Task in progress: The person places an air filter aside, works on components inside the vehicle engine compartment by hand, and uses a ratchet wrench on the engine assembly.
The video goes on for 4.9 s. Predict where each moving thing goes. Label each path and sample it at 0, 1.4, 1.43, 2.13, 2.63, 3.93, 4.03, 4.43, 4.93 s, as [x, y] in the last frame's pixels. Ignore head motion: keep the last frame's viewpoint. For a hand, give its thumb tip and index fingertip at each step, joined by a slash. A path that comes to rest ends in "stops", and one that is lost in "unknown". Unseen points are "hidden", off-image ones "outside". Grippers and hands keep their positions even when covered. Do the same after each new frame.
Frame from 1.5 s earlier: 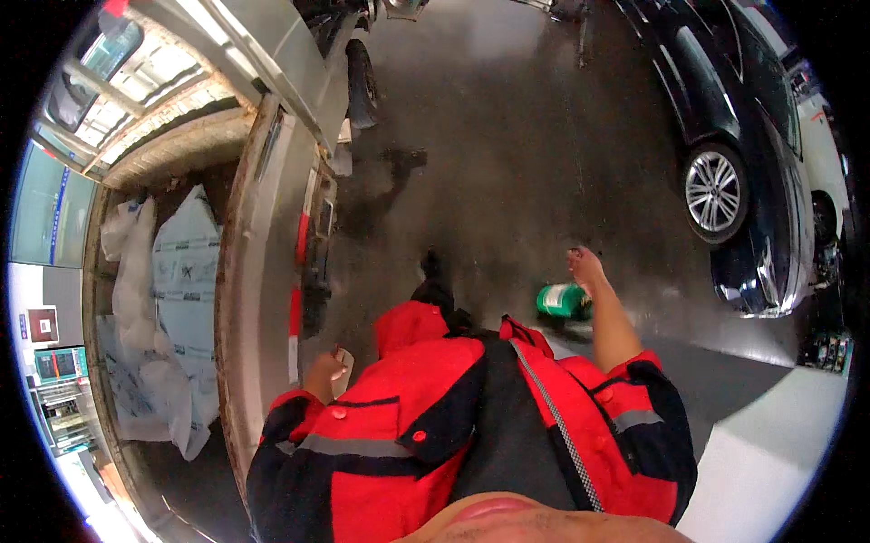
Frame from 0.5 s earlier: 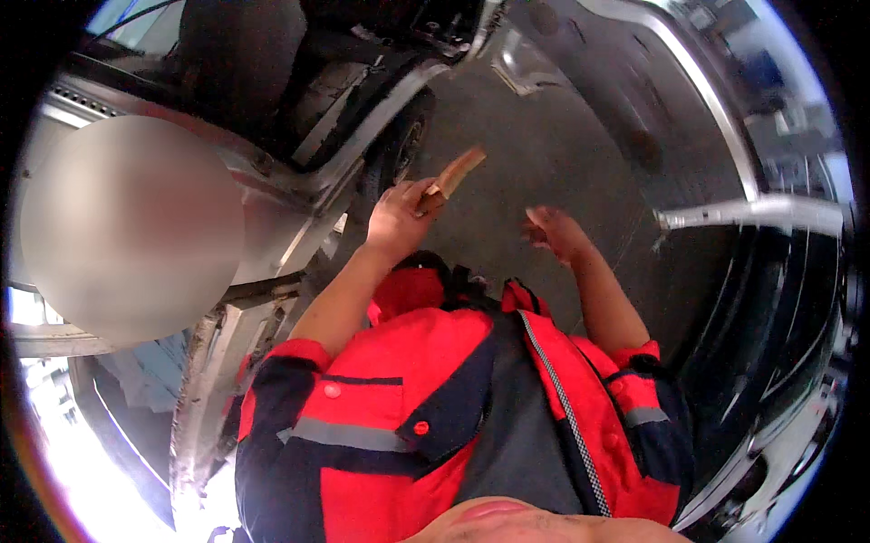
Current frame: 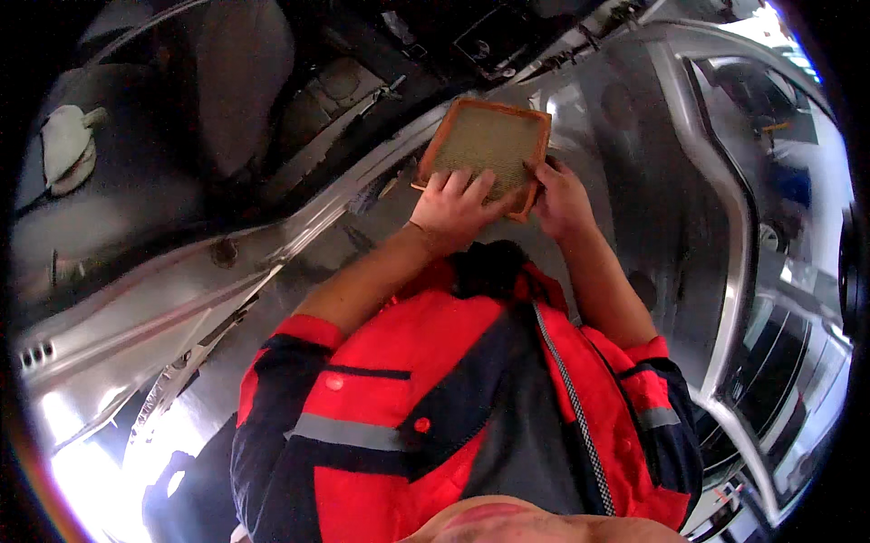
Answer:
orange-framed air filter: [487, 152] [325, 93] [323, 93] [343, 98] [349, 104] stops
left hand: [485, 211]/[513, 196] [277, 214]/[271, 211] [274, 219]/[267, 216] [269, 156]/[258, 154] [260, 158]/[258, 155] [259, 168]/[256, 165] [259, 166]/[253, 162] [255, 163]/[241, 158] [264, 136]/[244, 135]
right hand: [537, 156]/[525, 154] [311, 44]/[311, 54] [312, 44]/[312, 54] [338, 53]/[327, 55] [283, 100]/[272, 90] [276, 145]/[255, 150] [276, 126]/[259, 135] [279, 72]/[266, 88] [286, 53]/[266, 70]

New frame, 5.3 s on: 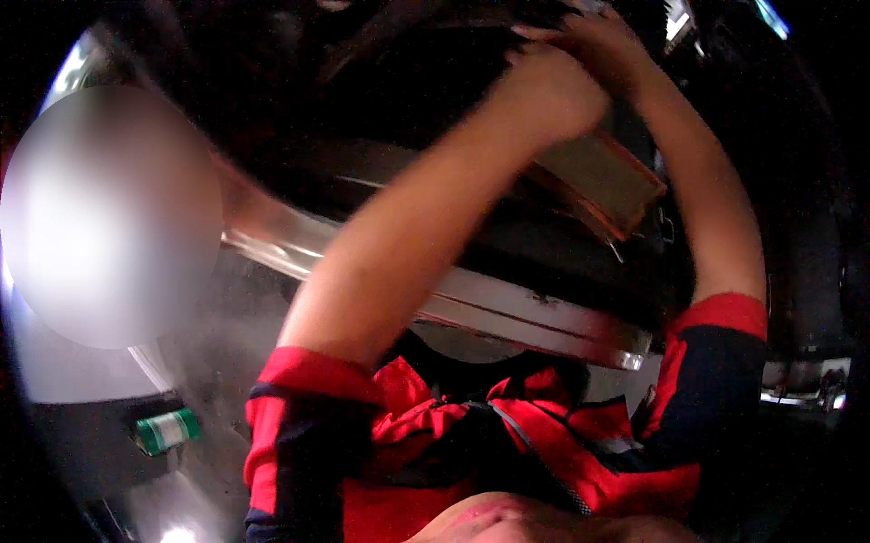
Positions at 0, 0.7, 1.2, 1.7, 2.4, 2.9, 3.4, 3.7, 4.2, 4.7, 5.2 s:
orange-framed air filter: [605, 183] [605, 183] [605, 183] [437, 91] [447, 78] [374, 95] [379, 99] [368, 105] [369, 106] [359, 109] [377, 109]
black air box cover with intake hose: hidden hidden hidden [466, 23] [474, 25] [466, 23] [474, 21] [464, 19] [464, 21] [460, 23] [438, 51]
left hand: [563, 115]/[552, 104] [565, 77]/[535, 46] [590, 66]/[545, 24] [569, 44]/[550, 28] [581, 53]/[542, 27] [564, 39]/[546, 27] [577, 40]/[564, 29] [576, 41]/[566, 31] [575, 39]/[557, 28] [576, 38]/[571, 34] [568, 69]/[525, 63]
right hand: [565, 49]/[563, 38] [580, 90]/[571, 74] [581, 109]/[580, 102] [534, 61]/[530, 75] [529, 60]/[520, 72] [432, 70]/[426, 88] [443, 74]/[443, 82] [432, 85]/[435, 87] [435, 92]/[432, 90] [422, 100]/[416, 88] [525, 85]/[514, 58]

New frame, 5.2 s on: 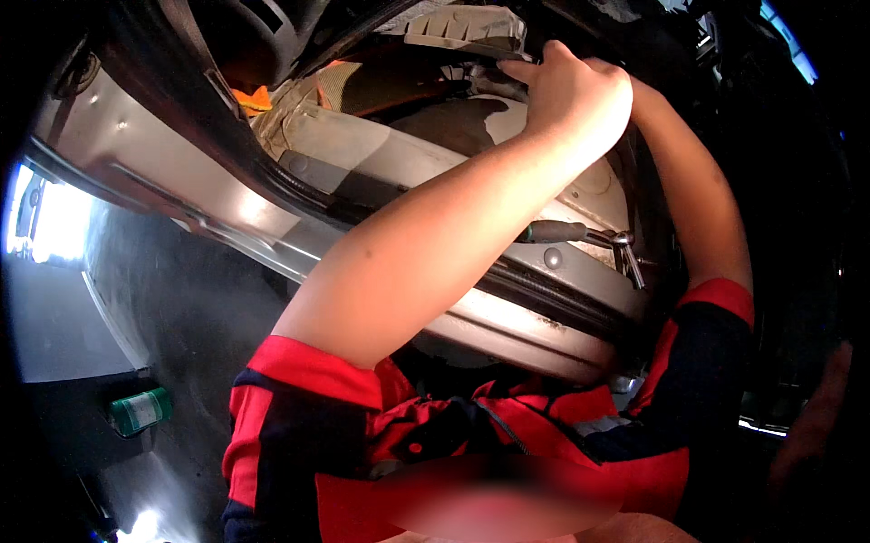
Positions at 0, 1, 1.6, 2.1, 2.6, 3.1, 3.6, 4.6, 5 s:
black air box cover with intake hose: [459, 27] [365, 70] [377, 67] [376, 67] [385, 71] hidden hidden hidden hidden
left hand: [605, 70]/[553, 54] [648, 87]/[635, 40] [666, 108]/[664, 61] [659, 110]/[654, 64] [641, 113]/[630, 64] [439, 106]/[433, 105] [428, 114]/[423, 114] [401, 101]/[398, 103] [379, 87]/[381, 90]
right hand: [545, 78]/[536, 48] [424, 89]/[400, 57] [452, 83]/[438, 44] [405, 89]/[411, 44] [446, 75]/[446, 51] [454, 74]/[448, 65] [425, 55]/[426, 36] [409, 59]/[405, 36] [431, 50]/[430, 27]

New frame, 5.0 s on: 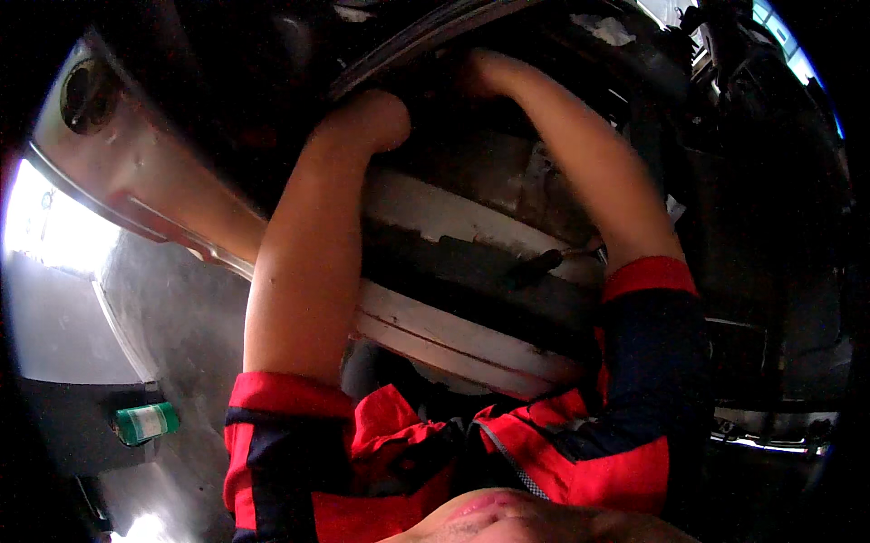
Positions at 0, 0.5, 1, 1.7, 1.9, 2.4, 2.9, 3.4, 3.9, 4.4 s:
left hand: [386, 124]/[388, 126] [396, 109]/[397, 107] [389, 120]/[384, 124] [383, 118]/[379, 123] [390, 111]/[385, 116] [387, 116]/[384, 122] [395, 114]/[388, 120] [400, 111]/[390, 118] [393, 112]/[389, 116] [390, 112]/[385, 118]
right hand: [436, 86]/[435, 62] [432, 122]/[427, 98] [445, 126]/[454, 110] [425, 120]/[445, 113] [421, 102]/[432, 94] [431, 116]/[454, 113] [422, 120]/[410, 76] [419, 113]/[409, 75] [429, 92]/[429, 68] [423, 95]/[425, 77]

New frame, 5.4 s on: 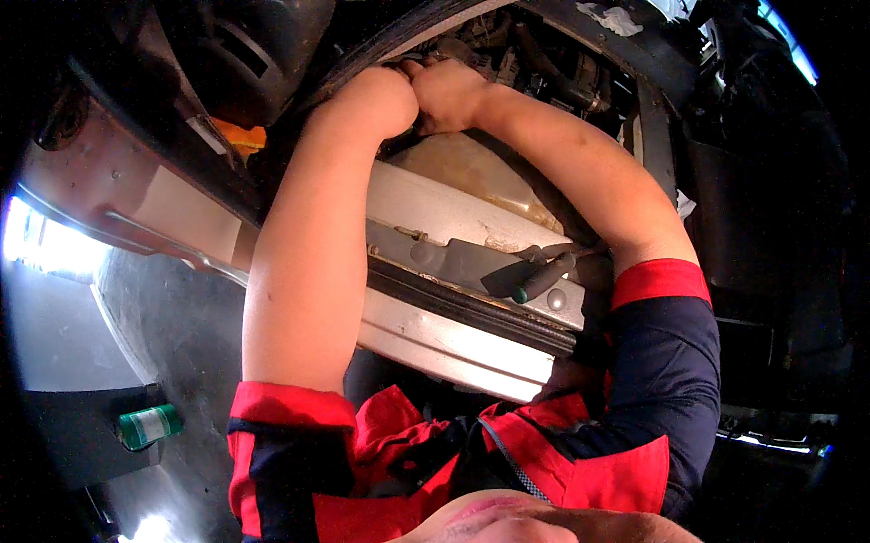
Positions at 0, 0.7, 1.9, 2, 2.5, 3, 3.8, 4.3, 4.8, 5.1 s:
black air box cover with intake hose: hidden [421, 88] [431, 91] [424, 85] [444, 91] [441, 95] [437, 91] stops
small metal bolt: [412, 233] [412, 233] [417, 239] [417, 179] hidden hidden hidden hidden hidden hidden
left hand: [394, 99]/[390, 100] [391, 108]/[388, 109] [403, 106]/[392, 102] [399, 117]/[393, 116] [416, 113]/[411, 116] [413, 112]/[405, 114] [423, 109]/[405, 113] [432, 108]/[405, 110] stops
right hand: [427, 113]/[405, 78] [433, 109]/[416, 75] [439, 236]/[426, 230] [445, 192]/[428, 183] [469, 113]/[460, 106] [462, 123]/[455, 118] [455, 120]/[446, 114] [456, 122]/[445, 116] [451, 120]/[446, 117] [453, 120]/[454, 112]

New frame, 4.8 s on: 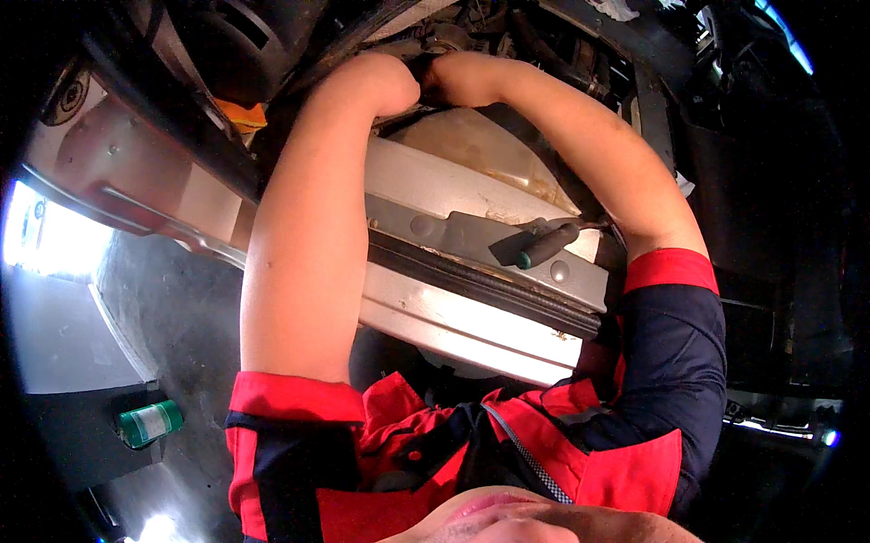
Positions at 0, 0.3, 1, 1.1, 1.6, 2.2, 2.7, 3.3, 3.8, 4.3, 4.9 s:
right hand: [435, 97]/[430, 94] [437, 97]/[438, 90] [442, 91]/[424, 90] [438, 92]/[424, 89] [446, 95]/[443, 93] [426, 90]/[427, 82] [431, 94]/[432, 86] [445, 96]/[440, 92] [463, 100]/[451, 94] [455, 97]/[448, 92] [445, 96]/[442, 91]

